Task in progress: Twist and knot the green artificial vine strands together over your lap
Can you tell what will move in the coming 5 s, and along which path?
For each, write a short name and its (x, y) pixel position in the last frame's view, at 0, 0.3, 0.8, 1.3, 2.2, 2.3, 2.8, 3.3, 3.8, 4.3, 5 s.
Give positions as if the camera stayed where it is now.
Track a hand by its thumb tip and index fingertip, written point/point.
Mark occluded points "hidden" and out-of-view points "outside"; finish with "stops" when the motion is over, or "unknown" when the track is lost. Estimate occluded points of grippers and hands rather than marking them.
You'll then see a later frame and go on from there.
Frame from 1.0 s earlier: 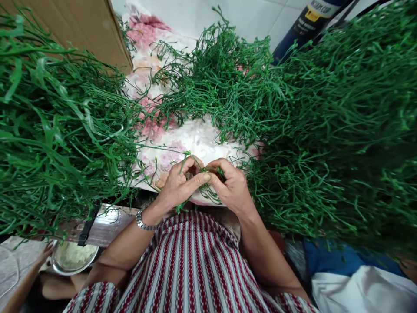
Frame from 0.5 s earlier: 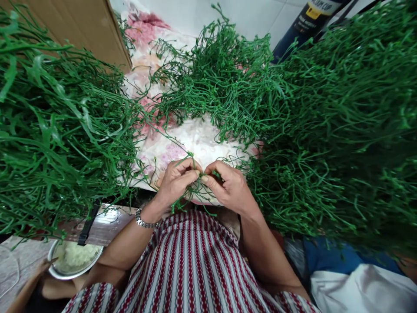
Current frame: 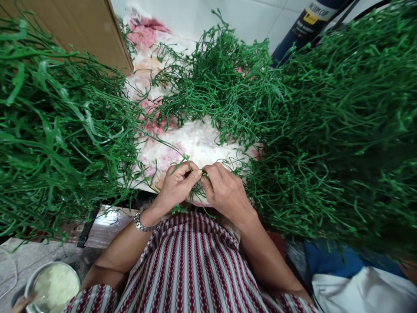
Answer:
green artificial vine stem: (189, 167) (199, 165) (190, 166) (186, 164) (194, 155) (195, 156) (193, 159) (188, 158) stops
small bunch of green sprigs: (207, 179) (210, 180) (215, 182) (218, 179) (205, 178) (205, 178) (206, 173) (233, 166) (208, 169) (213, 174) (210, 178)
left hand: (201, 170)/(198, 181) (205, 173)/(201, 182) (205, 172)/(198, 180) (201, 155)/(193, 163) (203, 159)/(200, 171) (202, 159)/(201, 169) (202, 153)/(198, 161) (196, 145)/(193, 156) (205, 153)/(205, 160) (199, 154)/(197, 162) (201, 154)/(192, 166)
right hand: (204, 178)/(204, 177) (207, 179)/(210, 187) (207, 178)/(209, 185) (212, 172)/(209, 179) (207, 169)/(204, 172) (210, 169)/(205, 173) (200, 167)/(209, 176) (229, 157)/(223, 160) (201, 169)/(203, 164) (202, 174)/(203, 177) (197, 180)/(195, 182)

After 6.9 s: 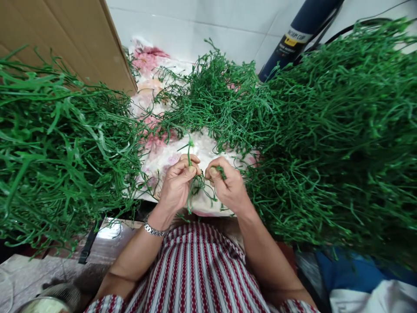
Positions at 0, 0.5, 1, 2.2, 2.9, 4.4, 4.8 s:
green artificial vine stem: (190, 163) (187, 166) (188, 167) (177, 175) (183, 177) (180, 175) (190, 178)
small bunch of green sprigs: (219, 173) (212, 177) (208, 187) (214, 181) (205, 186) (215, 177) (208, 187)
left hand: (197, 166)/(198, 172) (197, 168)/(200, 173) (193, 166)/(188, 182) (199, 177)/(198, 178) (198, 185)/(196, 187) (197, 176)/(200, 181) (193, 185)/(194, 194)
right hand: (210, 169)/(206, 173) (198, 175)/(202, 180) (198, 190)/(201, 196) (204, 181)/(204, 181) (210, 187)/(201, 185) (202, 178)/(201, 176) (200, 188)/(200, 188)

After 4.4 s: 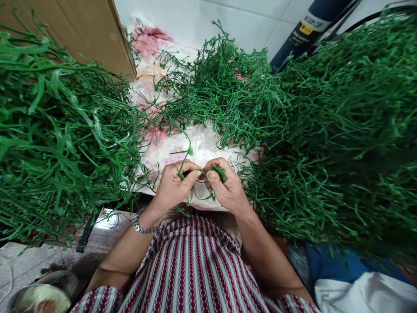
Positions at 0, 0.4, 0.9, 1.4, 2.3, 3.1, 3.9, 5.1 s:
green artificial vine stem: (182, 170) (193, 173) (191, 174) (182, 172) (175, 175) (190, 182) (180, 176) (174, 169)
small bunch of green sprigs: (220, 173) (212, 183) (210, 185) (230, 175) (209, 185) (214, 201) (209, 190) (231, 183)
left hand: (201, 171)/(204, 176) (196, 180)/(197, 190) (196, 182)/(193, 191) (203, 182)/(202, 186) (196, 180)/(197, 168) (204, 202)/(194, 209) (201, 180)/(199, 183) (194, 166)/(201, 165)
right hand: (206, 173)/(205, 172) (204, 183)/(204, 183) (207, 186)/(202, 184) (219, 171)/(214, 179) (198, 183)/(198, 181) (204, 206)/(209, 210) (198, 188)/(200, 191) (216, 179)/(211, 181)

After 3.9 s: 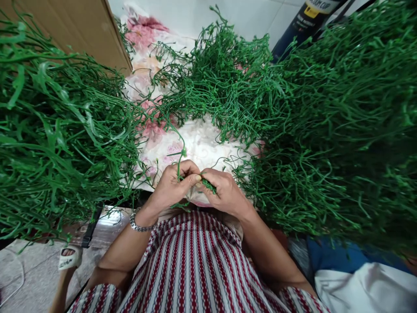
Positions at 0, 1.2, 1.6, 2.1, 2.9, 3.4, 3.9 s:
green artificial vine stem: (179, 172) (172, 165) (175, 163) (169, 160) (169, 157) (168, 161) (172, 165)
small bunch of green sprigs: (208, 185) (231, 178) (208, 176) (204, 181) hidden hidden hidden
left hand: (201, 176)/(199, 179) (192, 162)/(200, 160) (191, 158)/(206, 154) (192, 157)/(190, 161) (193, 160)/(192, 164) (197, 167)/(196, 164) (202, 174)/(201, 173)
right hand: (198, 183)/(200, 187) (216, 174)/(210, 176) (191, 180)/(193, 168) (191, 179)/(190, 181) (282, 164)/(299, 144) (308, 175)/(328, 144) unknown

